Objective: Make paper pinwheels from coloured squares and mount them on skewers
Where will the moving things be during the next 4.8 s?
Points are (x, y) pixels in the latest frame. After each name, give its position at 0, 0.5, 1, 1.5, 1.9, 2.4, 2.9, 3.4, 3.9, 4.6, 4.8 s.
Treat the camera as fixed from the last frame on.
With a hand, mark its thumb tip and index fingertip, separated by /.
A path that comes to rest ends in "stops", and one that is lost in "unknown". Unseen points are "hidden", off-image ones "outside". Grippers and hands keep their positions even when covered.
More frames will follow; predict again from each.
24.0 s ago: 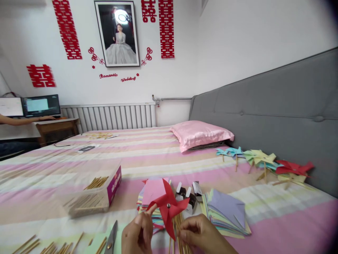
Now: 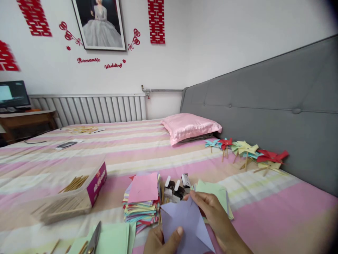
purple paper square: (186, 227) (186, 235) (175, 230) (182, 235) (181, 235) (181, 236) (181, 236) (183, 236) (186, 237) (178, 228) (179, 229)
right hand: (190, 191)/(184, 200) (186, 197)/(181, 208) (192, 201)/(187, 196) (200, 237)/(196, 235) (199, 227)/(195, 234) (195, 235)/(193, 238) (190, 234)/(193, 236) (191, 232)/(193, 234) (191, 230)/(194, 231) (181, 224)/(178, 191) (183, 223)/(179, 192)

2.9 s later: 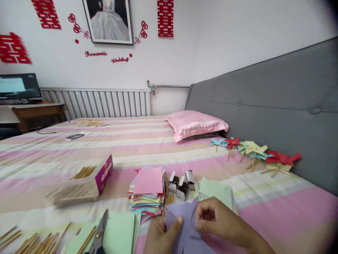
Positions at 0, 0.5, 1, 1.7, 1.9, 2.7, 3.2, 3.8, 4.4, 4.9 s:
purple paper square: (186, 227) (188, 228) (191, 229) (184, 220) (184, 220) (169, 213) (169, 213) (169, 211) stops
left hand: (183, 215)/(189, 229) (185, 217)/(188, 228) (191, 224)/(190, 225) (184, 214)/(184, 213) (186, 218)/(187, 217) (167, 206)/(165, 204) (169, 207)/(169, 205) (173, 208)/(173, 215) (177, 208)/(175, 209) (178, 209)/(177, 217)
right hand: (195, 226)/(198, 228) (196, 224)/(198, 226) (195, 223)/(199, 224) (187, 216)/(184, 185) (189, 215)/(185, 186) (193, 198)/(190, 186) (185, 227)/(175, 223) (179, 212)/(181, 219) (179, 209)/(183, 217) (179, 212)/(183, 220)

